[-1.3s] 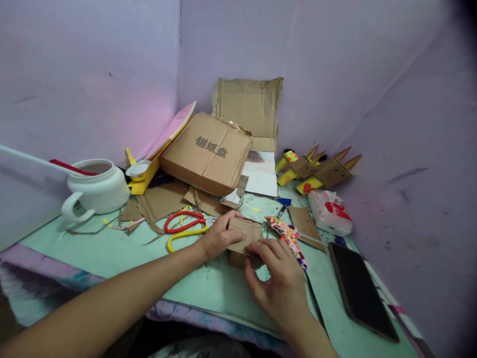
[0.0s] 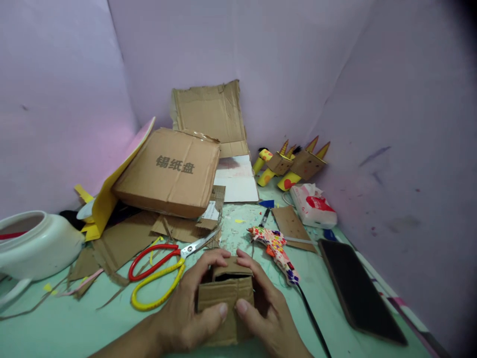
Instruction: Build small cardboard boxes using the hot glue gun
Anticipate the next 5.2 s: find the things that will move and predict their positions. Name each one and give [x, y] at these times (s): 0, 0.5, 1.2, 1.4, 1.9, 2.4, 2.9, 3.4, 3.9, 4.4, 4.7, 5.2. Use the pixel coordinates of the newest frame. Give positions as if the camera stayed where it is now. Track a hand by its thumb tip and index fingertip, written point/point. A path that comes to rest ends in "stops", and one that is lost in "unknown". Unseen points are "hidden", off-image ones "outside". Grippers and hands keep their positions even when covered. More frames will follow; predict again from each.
small cardboard box: [226, 301] [228, 297] [228, 302] [228, 302] [227, 300] [228, 298] [229, 277] [228, 275] [232, 297] [236, 307] [235, 309] [237, 313]
floral-patterned hot glue gun: [274, 249] [274, 249] [274, 249] [274, 249] [274, 249] [274, 249] [274, 249] [274, 249] [274, 249] [269, 243] [302, 240] [343, 313]
left hand: [224, 308]/[228, 266] [229, 306]/[230, 265] [232, 300]/[230, 266] [230, 298]/[228, 267] [229, 294]/[229, 269] [229, 291]/[229, 268] [233, 269]/[225, 252] [236, 273]/[229, 250] [236, 291]/[239, 264] [236, 302]/[243, 271] [237, 307]/[243, 275] [235, 313]/[243, 278]
right hand: [237, 302]/[237, 264] [229, 323]/[237, 258] [241, 289]/[233, 263] [243, 286]/[232, 261] [245, 283]/[233, 257] [246, 280]/[236, 258] [243, 261]/[231, 257] [241, 260]/[232, 258] [257, 275]/[247, 251] [271, 260]/[277, 263] [289, 271]/[283, 258] [348, 353]/[328, 321]

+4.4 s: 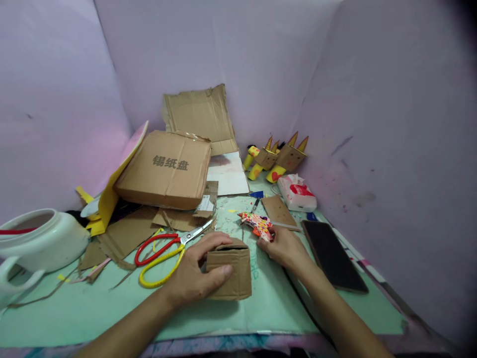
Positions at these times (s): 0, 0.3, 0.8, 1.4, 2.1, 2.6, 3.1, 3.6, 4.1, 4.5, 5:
floral-patterned hot glue gun: [259, 226] [283, 217] [313, 266] [308, 279] [302, 277] [297, 276] [290, 274] [285, 272] [281, 269] [274, 269] [263, 263]
left hand: [229, 267]/[234, 244] [230, 270]/[234, 247] [229, 276]/[234, 249] [230, 277]/[236, 250] [231, 280]/[237, 249] [230, 279]/[237, 244] [229, 282]/[237, 243] [229, 284]/[235, 240] [230, 285]/[232, 235] stops
right hand: [260, 239]/[265, 241] [272, 241]/[269, 234] [313, 289]/[303, 275] [306, 299]/[296, 296] unknown

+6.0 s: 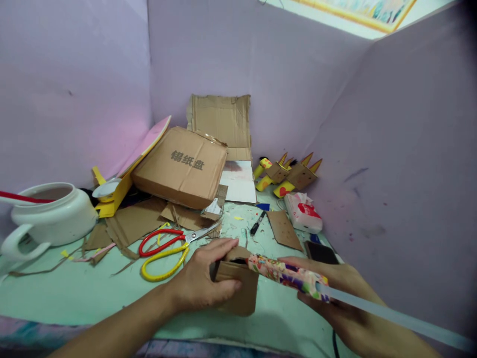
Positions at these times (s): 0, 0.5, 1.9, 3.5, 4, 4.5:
small cardboard box: [236, 282] [236, 282] [234, 278] [232, 249] stops
floral-patterned hot glue gun: [289, 276] [299, 280] [281, 247] [267, 249] stops
left hand: [234, 284]/[237, 241] [235, 285]/[235, 241] [235, 275]/[236, 242] [230, 236]/[229, 242] unknown
right hand: [300, 289]/[277, 271] [308, 293]/[284, 261] [283, 257]/[277, 260] unknown

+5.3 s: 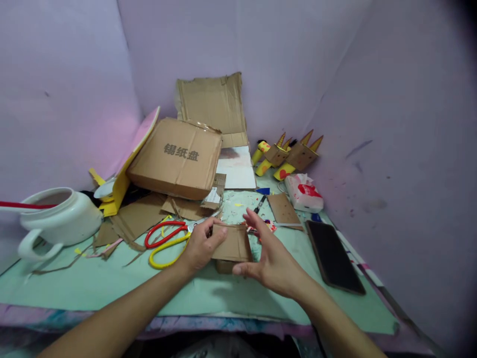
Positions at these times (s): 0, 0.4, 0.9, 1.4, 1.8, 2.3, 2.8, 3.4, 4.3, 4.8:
small cardboard box: [232, 248] [231, 246] [231, 247] [230, 247] [232, 271] [235, 257] [238, 258] stops
left hand: [229, 229]/[226, 230] [231, 230]/[226, 229] [229, 230]/[226, 229] [228, 229]/[225, 228] [224, 260]/[228, 246] [232, 280]/[233, 275] [232, 282]/[234, 278] [234, 282]/[235, 280] [234, 280]/[233, 279] [235, 280]/[231, 278]
right hand: [230, 265]/[246, 210] [228, 273]/[239, 210] [228, 278]/[240, 203] [237, 238]/[236, 226] [239, 278]/[246, 242] [243, 278]/[246, 267] [249, 278]/[250, 273] stops

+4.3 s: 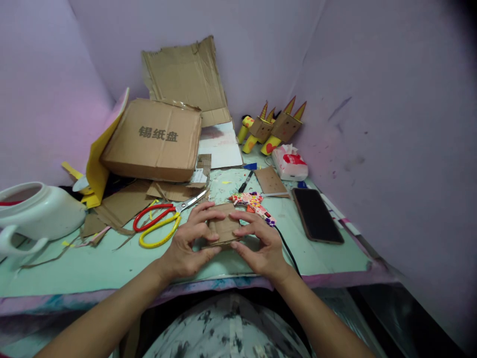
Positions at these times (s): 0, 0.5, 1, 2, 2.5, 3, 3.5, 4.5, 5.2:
left hand: [220, 246]/[218, 244] [221, 246]/[216, 244] [218, 253]/[219, 238] [214, 245]/[218, 232] [214, 246]/[220, 238] stops

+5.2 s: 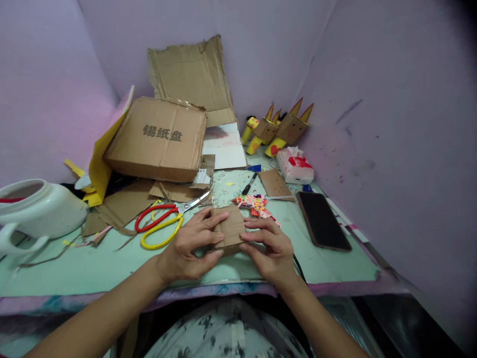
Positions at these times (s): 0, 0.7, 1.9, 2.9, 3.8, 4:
small cardboard box: [229, 229] [229, 229] [228, 228] [216, 234] stops
left hand: [219, 249]/[226, 243] [218, 249]/[226, 244] [219, 246]/[226, 237] [215, 213]/[210, 219] stops
right hand: [243, 242]/[241, 238] [244, 242]/[241, 238] [244, 239]/[241, 236] [230, 222]/[227, 208] [222, 238]/[225, 211] [220, 236]/[224, 210]

